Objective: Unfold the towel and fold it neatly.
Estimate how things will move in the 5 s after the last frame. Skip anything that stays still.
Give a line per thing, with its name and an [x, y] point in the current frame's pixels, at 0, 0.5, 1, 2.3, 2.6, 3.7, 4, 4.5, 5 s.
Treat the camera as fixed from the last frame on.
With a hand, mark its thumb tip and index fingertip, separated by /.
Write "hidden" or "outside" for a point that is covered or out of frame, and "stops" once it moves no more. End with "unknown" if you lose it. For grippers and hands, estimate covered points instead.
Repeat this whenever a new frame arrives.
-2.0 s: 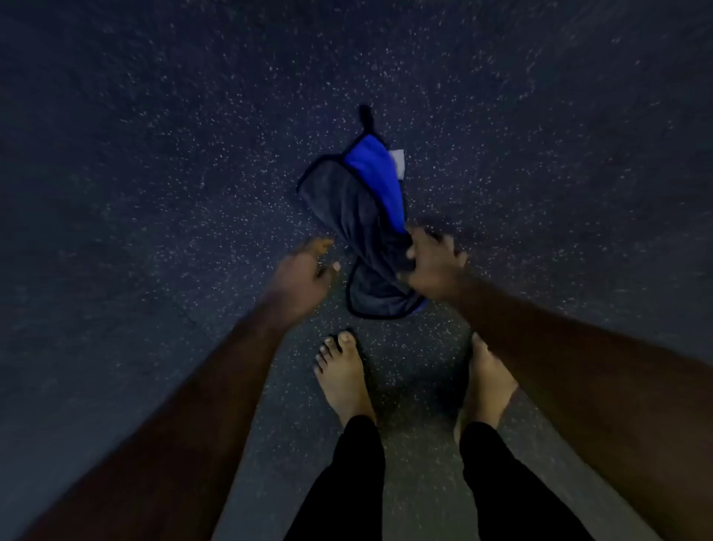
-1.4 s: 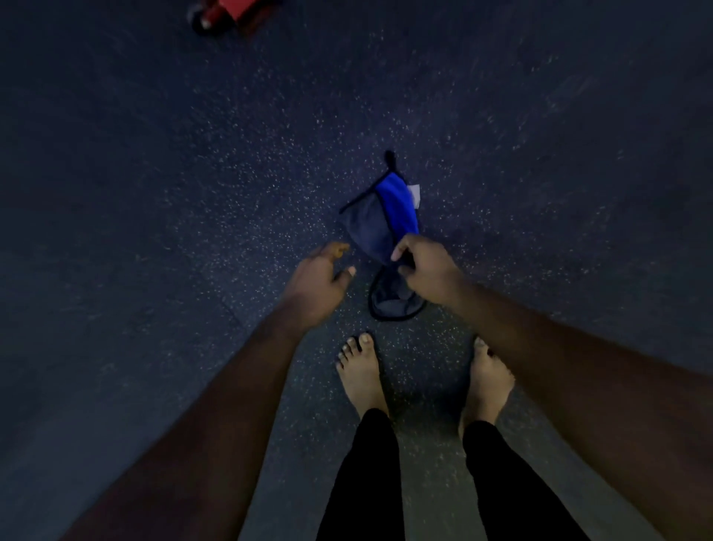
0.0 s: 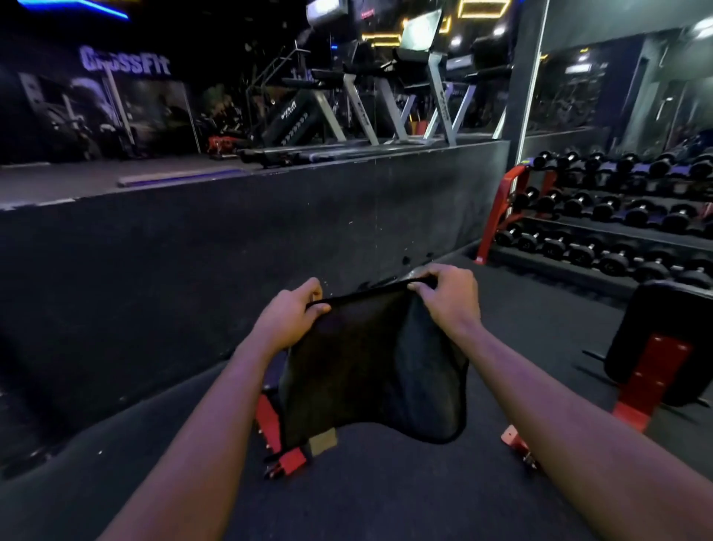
blue and gray towel: [373, 363] [372, 306] [362, 341] [350, 385] [348, 386] [319, 363] [329, 355] [373, 372] [344, 342]
left hand: [326, 305]/[315, 303] [275, 256]/[281, 253] [257, 267]/[255, 275] [359, 318]/[347, 324] [337, 313]/[347, 320] [281, 295]/[294, 292] [270, 307]/[279, 307] [341, 305]/[342, 304] [326, 262]/[321, 270]
right hand: [412, 285]/[413, 281] [483, 258]/[483, 262] [448, 268]/[450, 278] [358, 319]/[367, 315] [353, 337]/[355, 324] [372, 326]/[379, 310] [375, 304]/[379, 301] [360, 301]/[375, 287] [364, 325]/[366, 322]

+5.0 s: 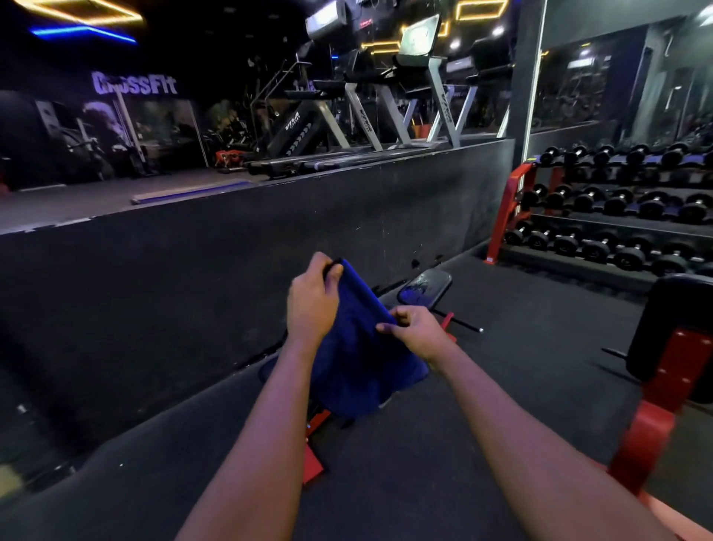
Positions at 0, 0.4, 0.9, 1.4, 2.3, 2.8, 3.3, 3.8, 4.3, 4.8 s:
blue and gray towel: [356, 346] [347, 332] [354, 314] [349, 329] [354, 342] [361, 349] [367, 338] [347, 341] [361, 325] [345, 346]
left hand: [336, 266]/[331, 275] [270, 270]/[269, 279] [248, 273]/[249, 286] [260, 285]/[260, 300] [338, 292]/[336, 303] [331, 319]/[354, 309] [331, 325]/[333, 314] [347, 310]/[349, 283] [341, 322]/[331, 325] [323, 332]/[315, 335]
right hand: [376, 328]/[378, 325] [413, 314]/[412, 322] [453, 263]/[446, 279] [419, 291]/[421, 299] [356, 298]/[356, 297] [353, 304]/[364, 300] [393, 306]/[383, 299] [373, 322]/[369, 307] [382, 291]/[392, 300] [374, 292]/[379, 311]

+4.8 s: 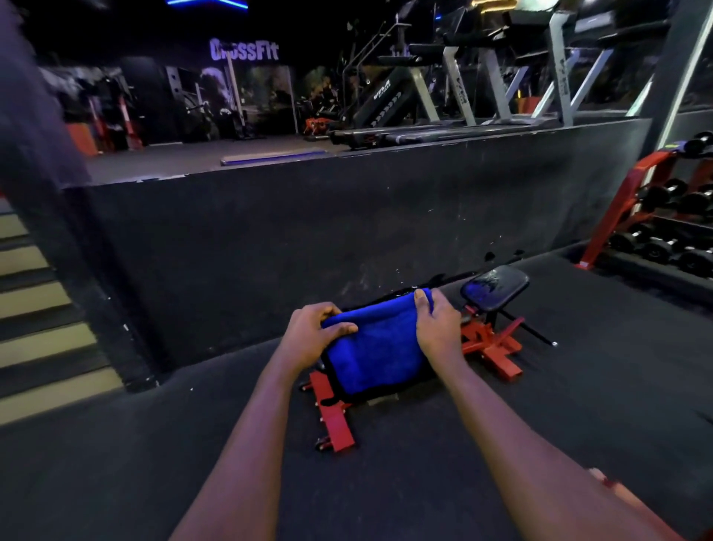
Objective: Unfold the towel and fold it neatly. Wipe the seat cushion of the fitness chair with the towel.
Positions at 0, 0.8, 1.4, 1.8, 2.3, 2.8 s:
blue and gray towel: [377, 346] [245, 306] [285, 268] [296, 271] [304, 289] [305, 296]
left hand: [355, 326]/[346, 328] [228, 293]/[223, 296] [274, 261]/[273, 261] [293, 263]/[290, 263] [309, 280]/[313, 275] [309, 289]/[318, 291]
right hand: [421, 292]/[423, 315] [275, 276]/[276, 289] [306, 255]/[304, 262] [311, 268]/[314, 269] [313, 294]/[317, 295] [308, 301]/[312, 304]

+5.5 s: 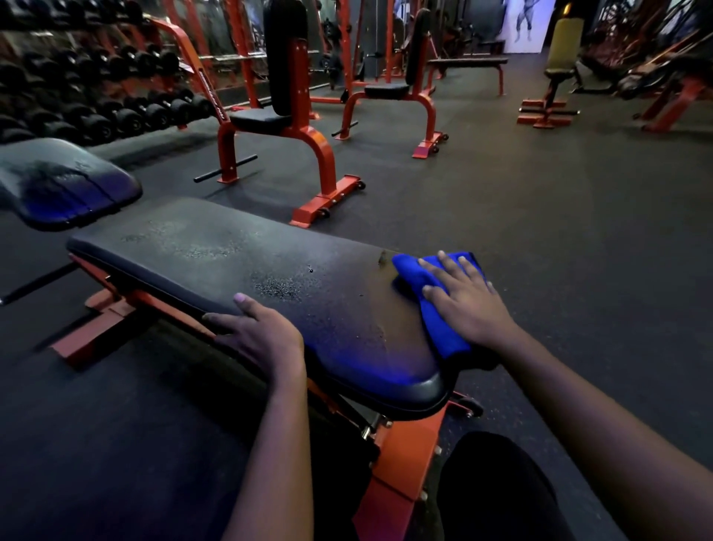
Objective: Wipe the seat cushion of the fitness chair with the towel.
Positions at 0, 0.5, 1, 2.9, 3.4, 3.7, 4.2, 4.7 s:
blue and gray towel: [443, 307] [428, 298] [409, 296] [410, 325] [377, 349] [355, 344] [371, 357] [381, 344]
right hand: [429, 286]/[426, 258] [406, 279]/[400, 255] [383, 280]/[375, 256] [370, 301]/[375, 270] [322, 343]/[317, 302] [293, 347]/[283, 310] [312, 362]/[293, 323] [330, 348]/[309, 311]

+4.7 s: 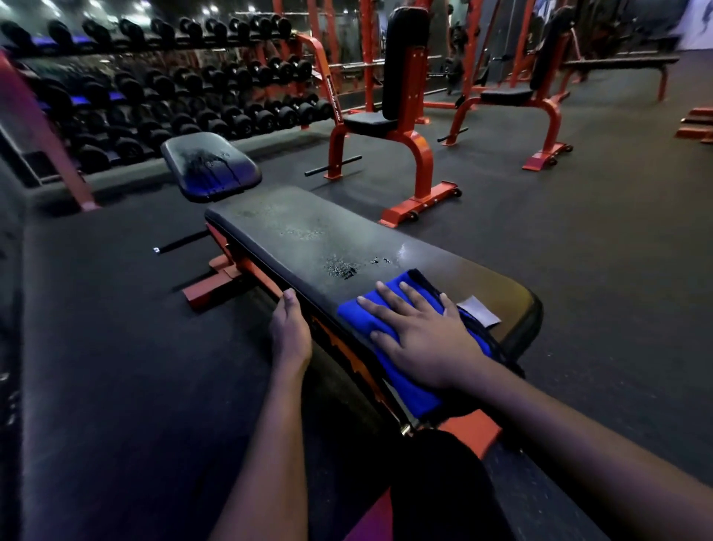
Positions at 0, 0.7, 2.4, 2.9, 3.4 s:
blue and gray towel: [421, 338] [422, 275] hidden hidden [405, 267]
left hand: [283, 289]/[291, 288] [267, 247]/[267, 256] unknown
right hand: [373, 329]/[363, 294] [392, 261]/[393, 238] unknown

